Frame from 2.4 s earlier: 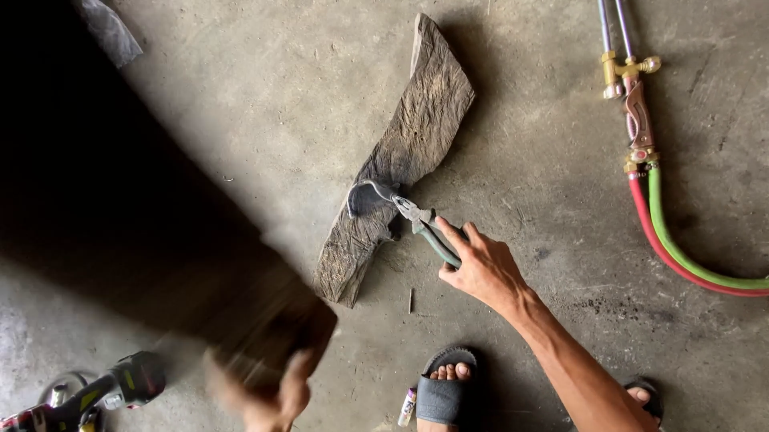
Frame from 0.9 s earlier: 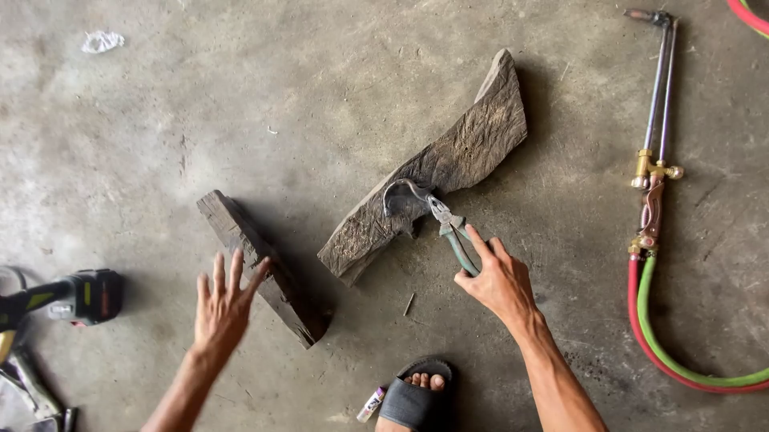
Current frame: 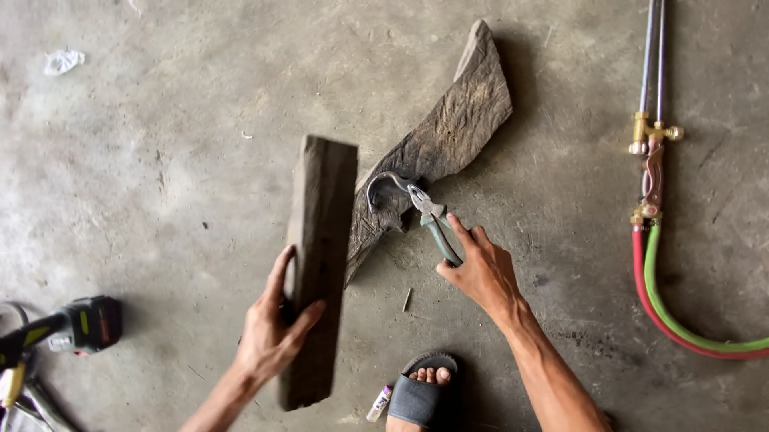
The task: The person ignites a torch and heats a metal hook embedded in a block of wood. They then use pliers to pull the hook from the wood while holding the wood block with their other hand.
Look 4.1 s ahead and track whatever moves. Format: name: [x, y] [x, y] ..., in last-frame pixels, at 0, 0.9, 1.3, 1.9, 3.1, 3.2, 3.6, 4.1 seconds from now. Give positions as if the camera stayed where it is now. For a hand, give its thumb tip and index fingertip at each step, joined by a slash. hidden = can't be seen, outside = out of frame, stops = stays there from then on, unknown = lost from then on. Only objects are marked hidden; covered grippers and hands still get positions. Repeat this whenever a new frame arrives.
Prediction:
straight dark wooden block: [320, 266] [286, 118] [366, 206] [365, 184] [225, 281] [226, 295] stops
green-handled pliers: [435, 222] [435, 226] [435, 216] [428, 232] [462, 254] [457, 254] [428, 234] [429, 214]
curved metal hook: [388, 175] [396, 177] [401, 174] [393, 188] [366, 171] stops
left hand: [317, 309]/[285, 248] [372, 276]/[315, 251] [377, 259]/[364, 215] [361, 252]/[363, 209] [261, 311]/[234, 299] [327, 314]/[320, 292] [434, 259]/[441, 251] [439, 228]/[448, 222]
right hand: [444, 264]/[453, 216] [440, 266]/[452, 216] [441, 266]/[447, 217] [431, 262]/[441, 211] [458, 270]/[468, 272] [467, 261]/[464, 279] [443, 248]/[447, 255] [446, 213]/[441, 215]

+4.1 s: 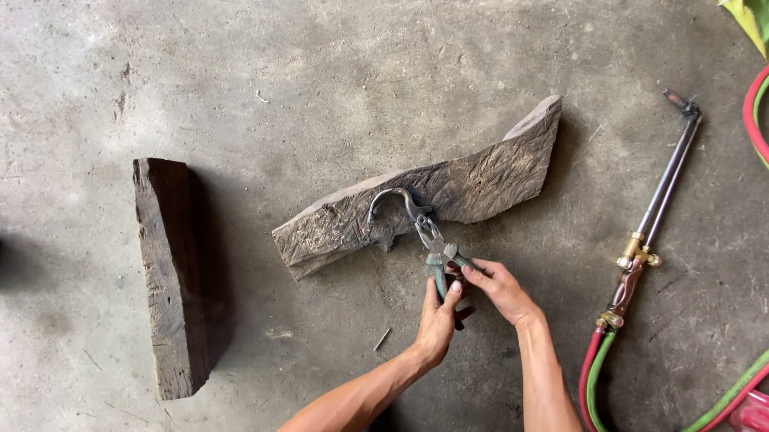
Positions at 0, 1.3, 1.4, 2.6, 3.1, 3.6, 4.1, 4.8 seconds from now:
straight dark wooden block: [172, 277] [172, 277] [172, 277] [172, 277] [172, 277] [175, 266] [216, 271] [367, 171]
green-handled pliers: [442, 262] [429, 290] [427, 288] [425, 260] [424, 254] [421, 248] stops
curved metal hook: [402, 193] [422, 182] [422, 182] [408, 180] [393, 181] [400, 174] [401, 172] [400, 180]
left hand: [455, 284]/[456, 276] [428, 331]/[416, 323] [425, 329]/[411, 322] [447, 304]/[439, 289] [449, 350]/[438, 305] [225, 324]/[138, 297] [230, 340]/[166, 296] [339, 278]/[313, 207]
right hand: [464, 269]/[449, 264] [450, 315]/[429, 303] [446, 313]/[424, 297] [451, 286]/[437, 267] [409, 280]/[453, 238] [407, 280]/[453, 242] [408, 281]/[446, 249] [410, 288]/[443, 256]

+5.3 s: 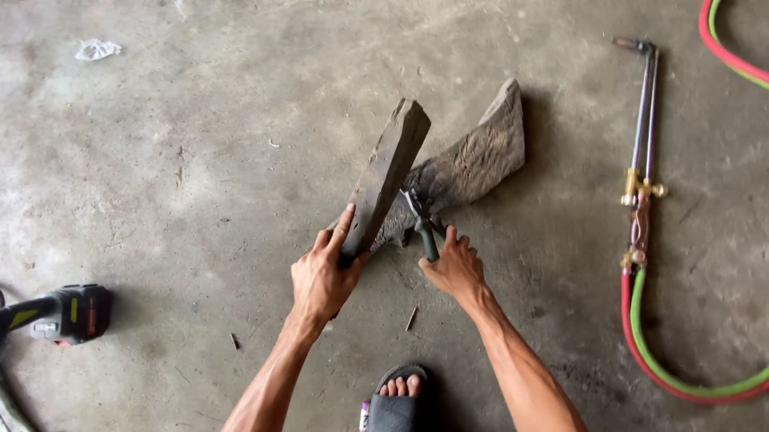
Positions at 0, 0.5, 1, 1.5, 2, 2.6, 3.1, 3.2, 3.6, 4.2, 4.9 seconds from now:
straight dark wooden block: [380, 192] [268, 253] [245, 328] [301, 253] [386, 191] [393, 191] [302, 134] [358, 161] [417, 191] [379, 224] [327, 277]
green-handled pliers: [425, 228] [453, 229] [448, 268] [444, 255] [458, 254] [443, 245] [443, 244] [443, 246] [439, 248] [435, 251] [482, 233]
curved metal hook: [405, 192] [423, 155] [411, 171] [389, 210] [411, 205] [409, 197] [405, 191] [405, 192] [410, 205] [399, 194] [481, 158]
left hand: [365, 257]/[354, 207] [289, 306]/[241, 276] [269, 368]/[228, 349] [313, 334]/[276, 302] [369, 296]/[337, 261] [384, 276]/[361, 242] [374, 279]/[322, 277] [382, 275]/[353, 254] [385, 276]/[375, 237] [371, 282]/[347, 239] unknown
right hand: [426, 266]/[449, 236] [447, 254]/[439, 237] [448, 309]/[421, 273] [451, 269]/[431, 267] [459, 262]/[454, 267] [442, 253]/[439, 264] [439, 253]/[436, 265] [438, 252]/[436, 267] [433, 258]/[434, 276] [428, 257]/[428, 265] [445, 242]/[509, 240]

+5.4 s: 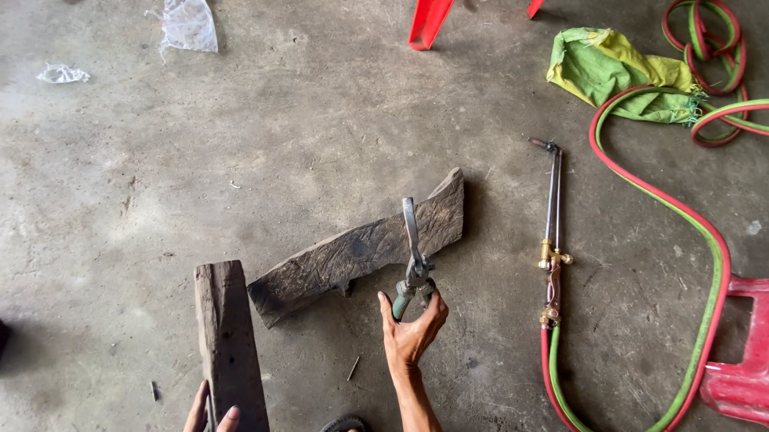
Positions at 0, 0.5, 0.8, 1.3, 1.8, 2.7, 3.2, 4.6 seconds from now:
straight dark wooden block: [231, 354] [237, 354] [272, 278] [355, 235] [279, 176] [294, 216] [350, 273] [366, 263]
green-handled pliers: [415, 286] [381, 272] [377, 282] [376, 288] [378, 289] [388, 288] [396, 287] [412, 294]
curved metal hook: [410, 222] [365, 218] [359, 236] [360, 239] [361, 243] [370, 239] [382, 250] [396, 245]
left hand: [237, 411]/[208, 382] [239, 395]/[208, 367] [271, 345]/[240, 305] [335, 296]/[336, 257] [317, 301]/[269, 272] [311, 310]/[266, 278] [341, 316]/[327, 275] [349, 321]/[334, 284]
right hand: [381, 298]/[436, 289] [365, 297]/[398, 274] [368, 308]/[398, 282] [371, 317]/[397, 286] [372, 317]/[401, 288] [379, 318]/[404, 294] [382, 321]/[408, 298] [403, 322]/[417, 308]

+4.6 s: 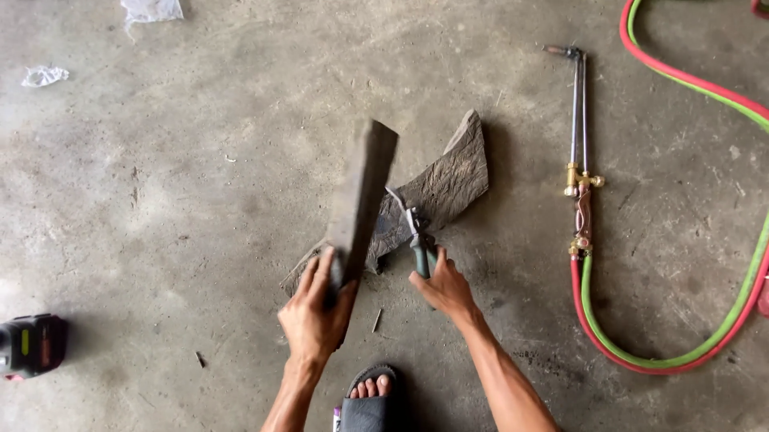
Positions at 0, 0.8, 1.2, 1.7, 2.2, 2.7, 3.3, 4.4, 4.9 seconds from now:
straight dark wooden block: [359, 222] [297, 249] [336, 135] [317, 128] [373, 225] [253, 336] [236, 335] [216, 284] [65, 336]
green-handled pliers: [421, 245] [414, 248] [417, 245] [423, 245] [434, 245] [428, 260] [360, 298] stops
curved metal hook: [396, 197] [390, 202] [395, 201] [400, 199] [413, 198] [396, 180] [316, 261] stops
left hand: [352, 283]/[330, 249] [309, 315]/[271, 285] [371, 273]/[328, 255] [371, 284]/[318, 259] [362, 279]/[334, 240] [260, 382]/[227, 362] [259, 384]/[217, 370] [294, 351]/[243, 355] [231, 389]/[128, 423]
right hand: [414, 274]/[429, 258] [409, 277]/[429, 256] [407, 277]/[431, 258] [410, 275]/[444, 248] [428, 276]/[440, 263] [433, 276]/[407, 270] [362, 328]/[377, 293] [358, 333]/[376, 302] [362, 332]/[379, 302]

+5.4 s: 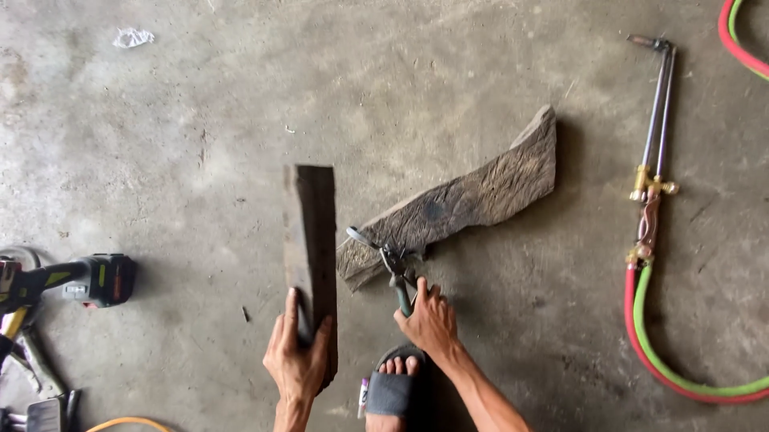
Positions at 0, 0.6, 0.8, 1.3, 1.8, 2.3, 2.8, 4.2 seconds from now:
straight dark wooden block: [311, 270] [353, 252] [309, 268] [294, 298] [300, 303] [359, 250] [413, 167] [364, 218]
green-handled pliers: [400, 280] [401, 277] [403, 274] [427, 275] [465, 264] [461, 250] [457, 249] [489, 243]
curved metal hook: [363, 239] [377, 246] [368, 233] [392, 186] [437, 185] [443, 189] [439, 198] [472, 176]
left hand: [327, 322]/[290, 291] [357, 320]/[332, 291] [332, 326]/[288, 301] [313, 340]/[268, 314] [312, 337]/[276, 318] [367, 305]/[332, 267] [415, 251]/[386, 215] [372, 286]/[327, 248]
right hand: [400, 312]/[420, 286] [397, 308]/[422, 282] [400, 310]/[415, 293] [433, 291]/[405, 288] [461, 279]/[447, 275] [445, 270]/[460, 267] [445, 277]/[471, 263] [470, 260]/[479, 271]

